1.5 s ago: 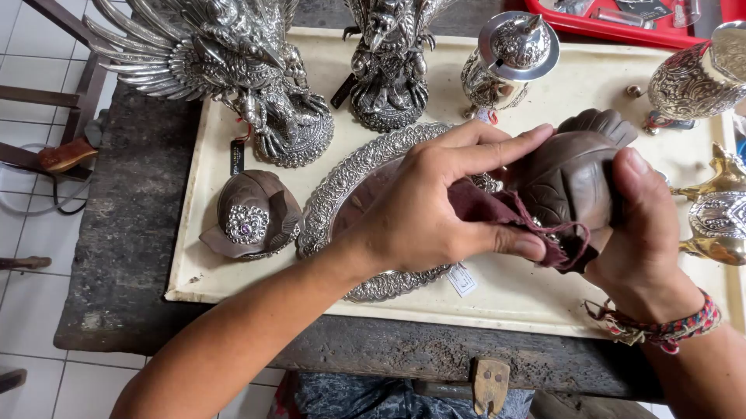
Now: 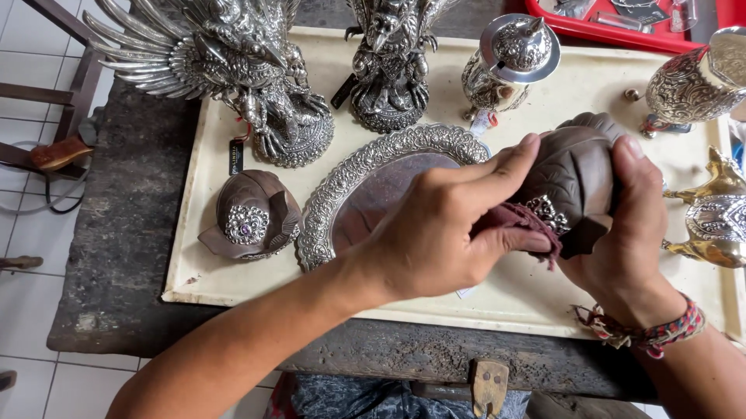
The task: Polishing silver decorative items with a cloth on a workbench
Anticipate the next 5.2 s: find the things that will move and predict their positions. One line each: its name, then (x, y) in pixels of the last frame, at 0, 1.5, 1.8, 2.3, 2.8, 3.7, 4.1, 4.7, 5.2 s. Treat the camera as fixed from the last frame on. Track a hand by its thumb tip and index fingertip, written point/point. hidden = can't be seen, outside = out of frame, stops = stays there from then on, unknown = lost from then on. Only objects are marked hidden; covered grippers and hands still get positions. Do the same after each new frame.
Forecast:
carved wooden ornament with silver filigree and red gem: (568, 184) (572, 172) (562, 173) (552, 193) (526, 184) (540, 203) (539, 212) (546, 182) (547, 197)
maroon polishing cloth: (515, 227) (566, 223) (568, 243) (515, 233) (515, 230) (518, 242) (510, 242) (511, 219) (522, 238)
left hand: (544, 248)/(536, 137) (537, 246)/(546, 208) (538, 217)/(559, 233) (527, 250)/(544, 138) (539, 225)/(530, 185) (545, 274)/(535, 186) (520, 254)/(534, 217) (536, 214)/(526, 181) (524, 250)/(542, 188)
right hand: (624, 142)/(583, 139) (644, 126)/(558, 121) (639, 130)/(549, 120) (593, 146)/(537, 131) (563, 162)/(524, 144) (556, 158)/(507, 158) (549, 165)/(502, 168) (582, 164)/(550, 138) (567, 155)/(524, 148)

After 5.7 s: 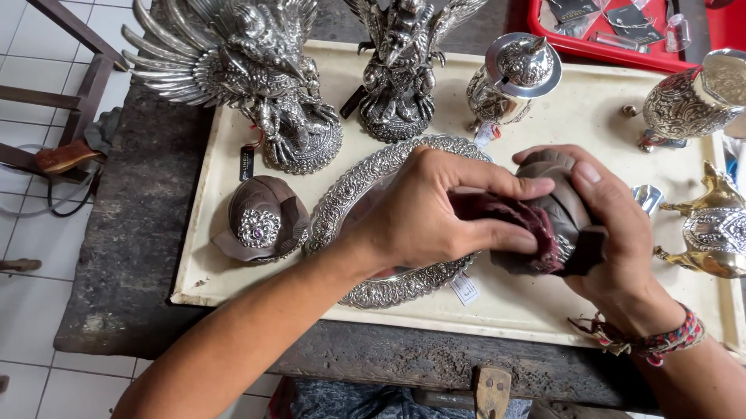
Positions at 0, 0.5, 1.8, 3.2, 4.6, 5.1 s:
carved wooden ornament with silver filigree and red gem: (557, 212) (552, 206) (549, 209) (550, 210) (550, 206) (541, 206)
maroon polishing cloth: (513, 221) (514, 226) (521, 253) (507, 232) stops
left hand: (530, 248)/(544, 190) (536, 244)/(531, 211) (556, 288)/(551, 199) (547, 260)/(546, 201) (546, 238)/(539, 208) (555, 254)/(528, 201)
right hand: (583, 170)/(527, 160) (569, 177)/(531, 157) (581, 173)/(532, 161) (576, 171)/(532, 161) (571, 170)/(523, 165) (568, 167)/(522, 162)

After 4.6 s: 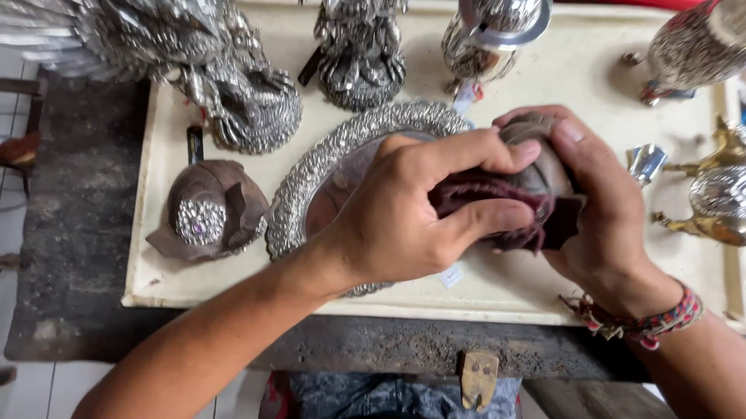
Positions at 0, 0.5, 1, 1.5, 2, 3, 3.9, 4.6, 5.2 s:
carved wooden ornament with silver filigree and red gem: (539, 175) (529, 175) (539, 182) (537, 181) (537, 182) (539, 181) (536, 182) (502, 183) (515, 147)
maroon polishing cloth: (492, 204) (492, 207) (491, 220) (485, 207) (485, 212) (494, 212) (473, 166) (538, 223) (514, 216)
left hand: (530, 218)/(523, 180) (541, 235)/(510, 172) (524, 207)/(522, 181) (529, 217)/(528, 167) (529, 221)/(526, 174) (542, 253)/(530, 172) (490, 163)/(489, 103) (529, 230)/(525, 121) (517, 208)/(509, 150)
right hand: (563, 131)/(508, 127) (560, 128)/(507, 125) (567, 134)/(511, 126) (569, 127)/(508, 124) (565, 133)/(512, 125) (565, 135)/(504, 130) (570, 118)/(509, 123) (548, 130)/(502, 133) (547, 133)/(511, 124)

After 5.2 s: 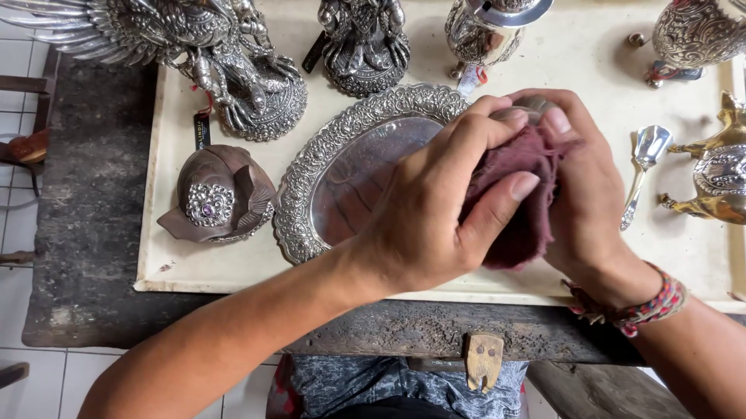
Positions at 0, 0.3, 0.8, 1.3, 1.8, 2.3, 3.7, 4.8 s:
carved wooden ornament with silver filigree and red gem: (519, 128) hidden (502, 175) hidden (560, 175) hidden hidden hidden
maroon polishing cloth: (519, 192) (532, 216) (525, 227) (515, 219) (498, 227) (522, 198) (517, 189) (526, 205)
left hand: (521, 183)/(513, 127) (514, 216)/(541, 122) (520, 233)/(535, 155) (517, 222)/(531, 151) (506, 224)/(528, 163) (524, 182)/(540, 156) (536, 203)/(515, 79) (547, 230)/(526, 95)
right hand: (550, 113)/(514, 106) (561, 108)/(512, 107) (546, 116)/(496, 112) (541, 119)/(505, 135) (540, 119)/(490, 132) (557, 106)/(522, 125) (566, 119)/(520, 103) (569, 109)/(519, 102)

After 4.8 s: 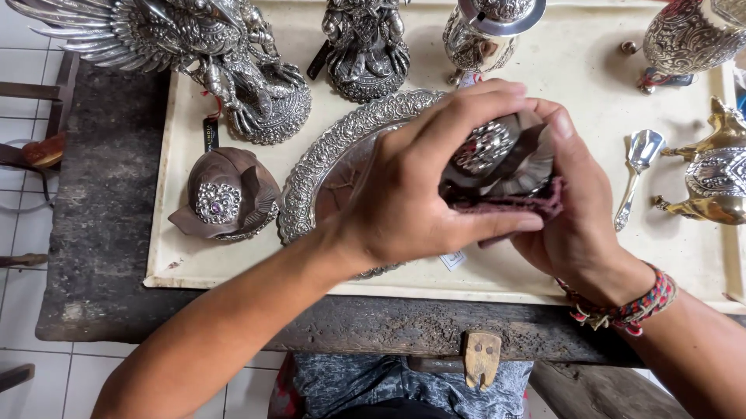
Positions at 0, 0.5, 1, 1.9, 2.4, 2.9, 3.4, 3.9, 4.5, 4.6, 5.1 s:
carved wooden ornament with silver filigree and red gem: hidden hidden hidden hidden (585, 101) (608, 94) (617, 97) stops
maroon polishing cloth: (519, 206) (494, 201) (496, 154) (432, 168) (407, 99) (399, 89) (406, 86) (427, 107) (423, 99) (422, 101) (438, 100)
domed silver lid with finial: (504, 8) (504, 8) (504, 8) (504, 8) (504, 8) (504, 8) (504, 8) (502, 2) outside outside outside
left hand: (540, 231)/(516, 102) (500, 182)/(519, 92) (460, 143)/(439, 140) (482, 162)/(452, 136) (431, 48)/(391, 58) (410, 30)/(377, 48) (419, 42)/(384, 46) (455, 99)/(455, 93) (448, 94)/(447, 95) (448, 94)/(447, 95) (443, 83)/(443, 78)
right hand: (560, 115)/(514, 109) (569, 97)/(482, 138) (641, 64)/(563, 56) (551, 233)/(536, 96) unknown

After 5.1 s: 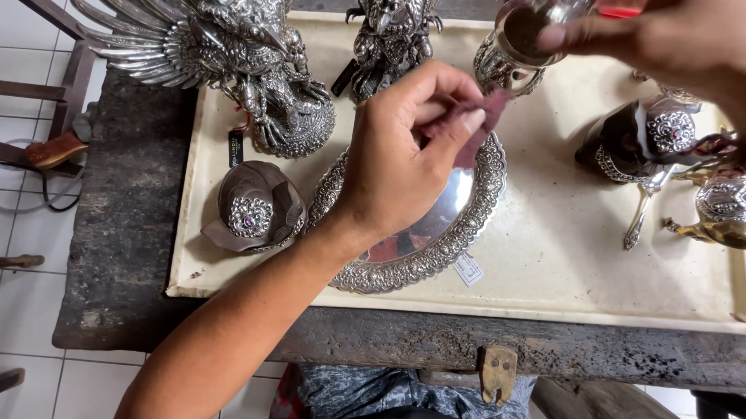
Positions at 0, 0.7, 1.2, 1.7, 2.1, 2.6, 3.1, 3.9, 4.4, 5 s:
maroon polishing cloth: (472, 126) (477, 167) (475, 163) (485, 198) (510, 187) (527, 183) (499, 186) (517, 191) (523, 192) (535, 209)
domed silver lid with finial: (562, 14) (531, 157) (510, 159) (511, 185) (524, 163) (557, 143) (545, 166) hidden hidden (581, 166)
left hand: (478, 110)/(478, 105) (512, 138)/(483, 134) (478, 155)/(461, 138) (486, 185)/(486, 154) (515, 147)/(510, 124) (518, 181)/(535, 169) (516, 162)/(518, 147) (527, 165)/(489, 179) (527, 168)/(481, 189) (543, 194)/(556, 147)
right hand: (540, 33)/(554, 26) (566, 128)/(492, 127) (536, 169)/(484, 126) (551, 164)/(474, 156) (577, 148)/(519, 129) (549, 161)/(530, 112) (538, 170)/(525, 149) (526, 188)/(530, 181) (539, 205)/(525, 191) (579, 162)/(584, 146)

